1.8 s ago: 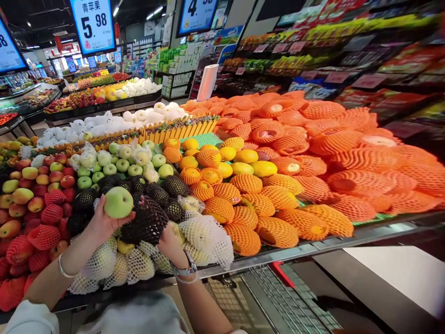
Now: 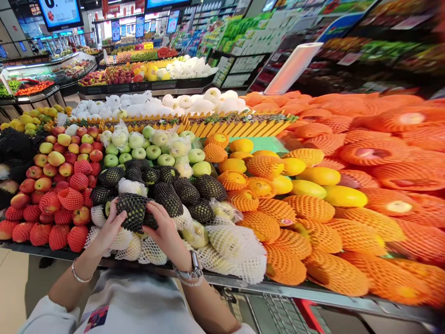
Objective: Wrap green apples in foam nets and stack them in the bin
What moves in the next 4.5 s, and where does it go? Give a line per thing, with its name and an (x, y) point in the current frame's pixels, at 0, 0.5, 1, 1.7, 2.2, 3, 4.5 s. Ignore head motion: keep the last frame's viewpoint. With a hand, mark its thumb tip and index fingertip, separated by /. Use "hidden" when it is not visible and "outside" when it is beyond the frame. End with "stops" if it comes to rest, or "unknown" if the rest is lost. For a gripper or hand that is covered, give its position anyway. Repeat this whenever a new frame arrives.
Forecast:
black foam net: (132, 212) (137, 210) (143, 220) (149, 159) (148, 163) stops
green apple: (131, 210) (133, 209) (143, 220) (149, 160) (149, 164) stops
black foam net: hidden hidden hidden hidden (21, 172) (77, 169) (128, 205)
left hand: (124, 210)/(121, 198) (123, 208)/(121, 198) (136, 225)/(134, 208) (62, 213)/(62, 204) (21, 181)/(18, 176) (67, 175)/(63, 176) (116, 211)/(113, 210)
right hand: (142, 222)/(140, 205) (150, 219)/(150, 204) (135, 240)/(143, 205) (146, 165)/(153, 154) (146, 169)/(150, 158) (160, 178)/(153, 167) (142, 207)/(139, 200)

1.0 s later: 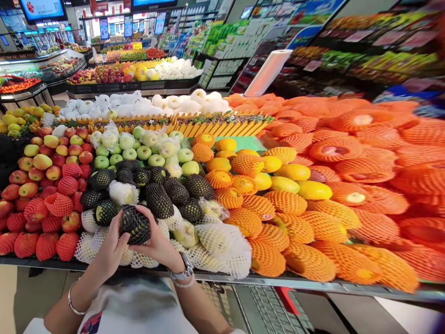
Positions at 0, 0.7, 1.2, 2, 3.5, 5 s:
black foam net: (135, 225) (139, 160) (139, 164) stops
green apple: (134, 225) (140, 161) (140, 165) stops
black foam net: hidden hidden (3, 178) (64, 173) (119, 210) (120, 224)
left hand: (128, 230)/(125, 212) (48, 223)/(49, 212) (3, 188)/outside (53, 181)/(49, 182) (107, 216)/(103, 216) (121, 242)/(115, 232)
right hand: (127, 246)/(134, 209) (137, 166)/(143, 155) (138, 170)/(140, 158) (150, 181)/(143, 169) (133, 211)/(130, 204) (141, 219)/(148, 240)

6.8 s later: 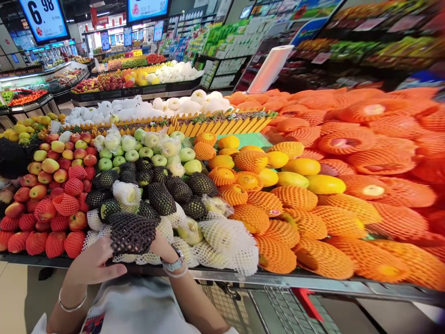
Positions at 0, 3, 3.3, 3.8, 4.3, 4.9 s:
black foam net: (132, 233) (148, 224) (139, 221) (118, 206) (127, 217) (139, 209)
green apple: (105, 164) (124, 212) (124, 212) (110, 203) (121, 215) (129, 207)
left hand: (132, 274)/(146, 248) (121, 212)/(127, 198) (123, 218)/(125, 197) (103, 199)/(104, 192) (117, 217)/(116, 198) (128, 223)/(124, 217)

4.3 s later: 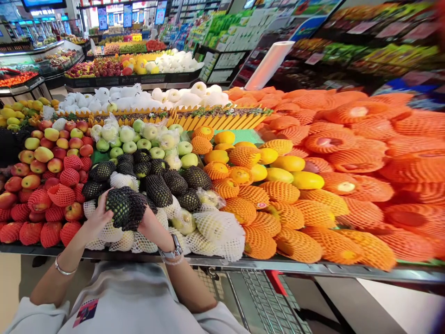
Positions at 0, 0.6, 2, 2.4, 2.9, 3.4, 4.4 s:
black foam net: (127, 208) (139, 201) (134, 206) (123, 199) (125, 201) (125, 202) (124, 208)
green apple: (120, 206) (129, 198) (128, 204) (121, 200) (123, 201) (125, 202) (124, 208)
left hand: (117, 209)/(115, 189) (127, 214)/(123, 208) (129, 223)/(122, 197) (118, 209)/(102, 193) (114, 206)/(109, 200) (107, 201)/(106, 202) (107, 205)/(105, 207)
right hand: (123, 216)/(120, 193) (132, 210)/(136, 196) (137, 208)/(135, 199) (140, 210)/(132, 203) (138, 213)/(129, 199) (125, 214)/(135, 189) (122, 219)/(132, 198)

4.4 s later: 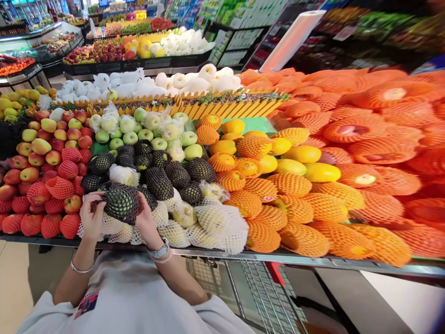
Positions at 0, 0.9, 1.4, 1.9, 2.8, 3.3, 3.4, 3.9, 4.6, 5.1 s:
black foam net: (121, 202) (123, 208) (106, 212) (107, 207) (97, 141) (101, 146) stops
green apple: (121, 202) (120, 208) (108, 213) (109, 207) (97, 141) (101, 146) stops
black foam net: hidden hidden hidden hidden outside outside outside (20, 182) (105, 199) (140, 205)
left hand: (104, 200)/(102, 201) (130, 234)/(109, 185) unknown
right hand: (120, 213)/(130, 192) (126, 218)/(124, 199) (139, 208)/(129, 196) (102, 229)/(116, 185) (94, 136)/(103, 131) (96, 145)/(109, 141) (95, 143)/(109, 141) (75, 180)/(73, 172) (112, 218)/(105, 214) (133, 218)/(125, 215)

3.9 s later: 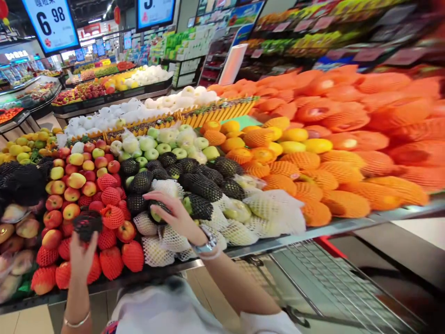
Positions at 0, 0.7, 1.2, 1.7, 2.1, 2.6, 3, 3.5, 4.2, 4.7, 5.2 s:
black foam net: (87, 225) (198, 218) (231, 216) (252, 224) (272, 229) (295, 234) (347, 243) (319, 214) (236, 212) (214, 213) (206, 226)
green apple in plastic wrap: (197, 156) (197, 156) (197, 156) (197, 156) (197, 156) (197, 156) (198, 155) (209, 147) (178, 202) (182, 214) (177, 215)
left hand: (92, 231)/(87, 226) (184, 224)/(173, 211) (222, 226)/(203, 208) (232, 243)/(234, 238) (238, 236)/(240, 233) (215, 160)/(209, 155) (211, 163)/(209, 157) (214, 156)/(216, 139) (179, 200)/(179, 194) (201, 219)/(180, 202) (185, 221)/(166, 202)
right hand: (152, 206)/(143, 199) (196, 240)/(190, 237) (209, 236)/(198, 235) (215, 221)/(207, 201) (235, 223)/(220, 210) (264, 233)/(247, 215) (313, 241)/(277, 225) (288, 207)/(266, 197) (201, 218)/(185, 202) (198, 226)/(178, 216) (207, 222)/(218, 238)

